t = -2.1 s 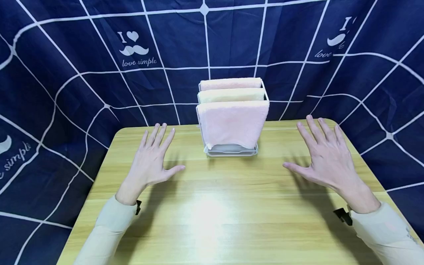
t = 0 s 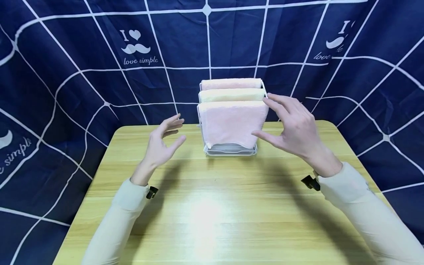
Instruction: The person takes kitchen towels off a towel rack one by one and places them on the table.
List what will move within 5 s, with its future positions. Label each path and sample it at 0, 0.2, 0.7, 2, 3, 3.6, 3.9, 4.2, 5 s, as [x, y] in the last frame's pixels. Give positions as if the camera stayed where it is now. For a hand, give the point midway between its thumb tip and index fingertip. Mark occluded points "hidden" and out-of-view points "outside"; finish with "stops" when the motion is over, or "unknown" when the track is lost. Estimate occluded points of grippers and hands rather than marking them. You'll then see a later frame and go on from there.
pink kitchen towel: [233, 124] [233, 124] [233, 124] [231, 125] [231, 123] [230, 121] [232, 118] [233, 114] [242, 102]
left hand: [188, 125] [191, 123] [198, 119] [204, 115] stops
right hand: [265, 114] [259, 112] [248, 107] [238, 104] [238, 103] [239, 101] [241, 96] [246, 91] [262, 80]

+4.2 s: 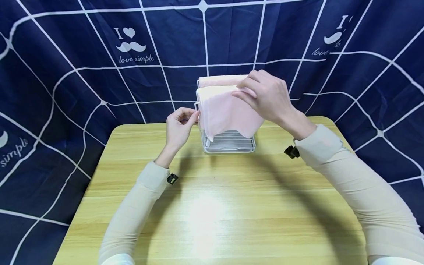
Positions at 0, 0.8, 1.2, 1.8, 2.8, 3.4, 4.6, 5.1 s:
pink kitchen towel: [231, 113] [240, 100] [249, 96] [264, 89] [318, 88] [312, 109] [293, 140] [292, 145]
right hand: [244, 89] [260, 77] [275, 73] [300, 65] [352, 57] [338, 86] [311, 125] [309, 131]

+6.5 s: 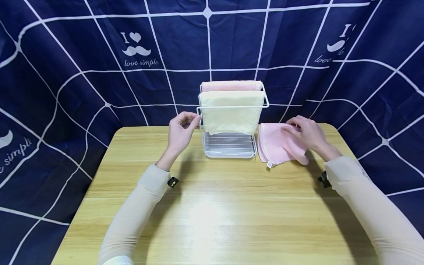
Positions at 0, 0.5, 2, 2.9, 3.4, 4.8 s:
right hand: [293, 126] [291, 126] [300, 129] [297, 117] [293, 103] [259, 89]

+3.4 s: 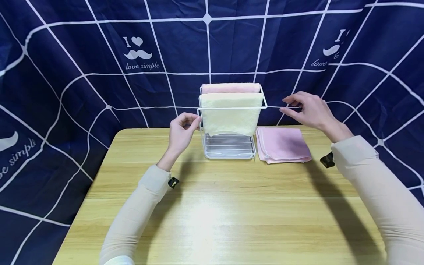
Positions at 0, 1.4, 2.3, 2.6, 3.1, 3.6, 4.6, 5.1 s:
right hand: [290, 106] [258, 91] [240, 95] [237, 95] [235, 97] [235, 97] [236, 95] [239, 93]

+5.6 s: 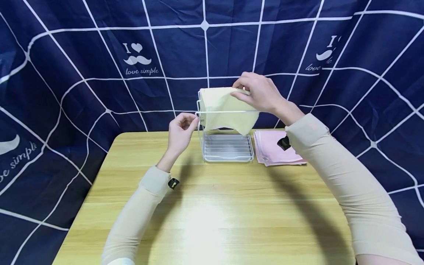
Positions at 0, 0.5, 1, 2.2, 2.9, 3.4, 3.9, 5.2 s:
pale yellow kitchen towel: [229, 109] [233, 102] [238, 95] [253, 81] [282, 78] [310, 80] [310, 99] [289, 143]
right hand: [239, 91] [245, 83] [254, 75] [280, 59] [316, 52] [337, 53] [337, 74] [307, 127]

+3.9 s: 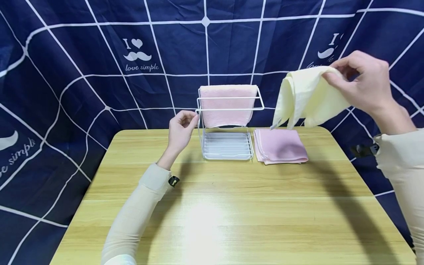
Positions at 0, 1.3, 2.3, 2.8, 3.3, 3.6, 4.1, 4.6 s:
pale yellow kitchen towel: [311, 96] [290, 140] [266, 159] [255, 166] [247, 175] [242, 182] [236, 196] [232, 204]
right hand: [339, 71] [308, 124] [281, 145] [269, 152] [259, 162] [254, 170] [246, 185] [240, 192]

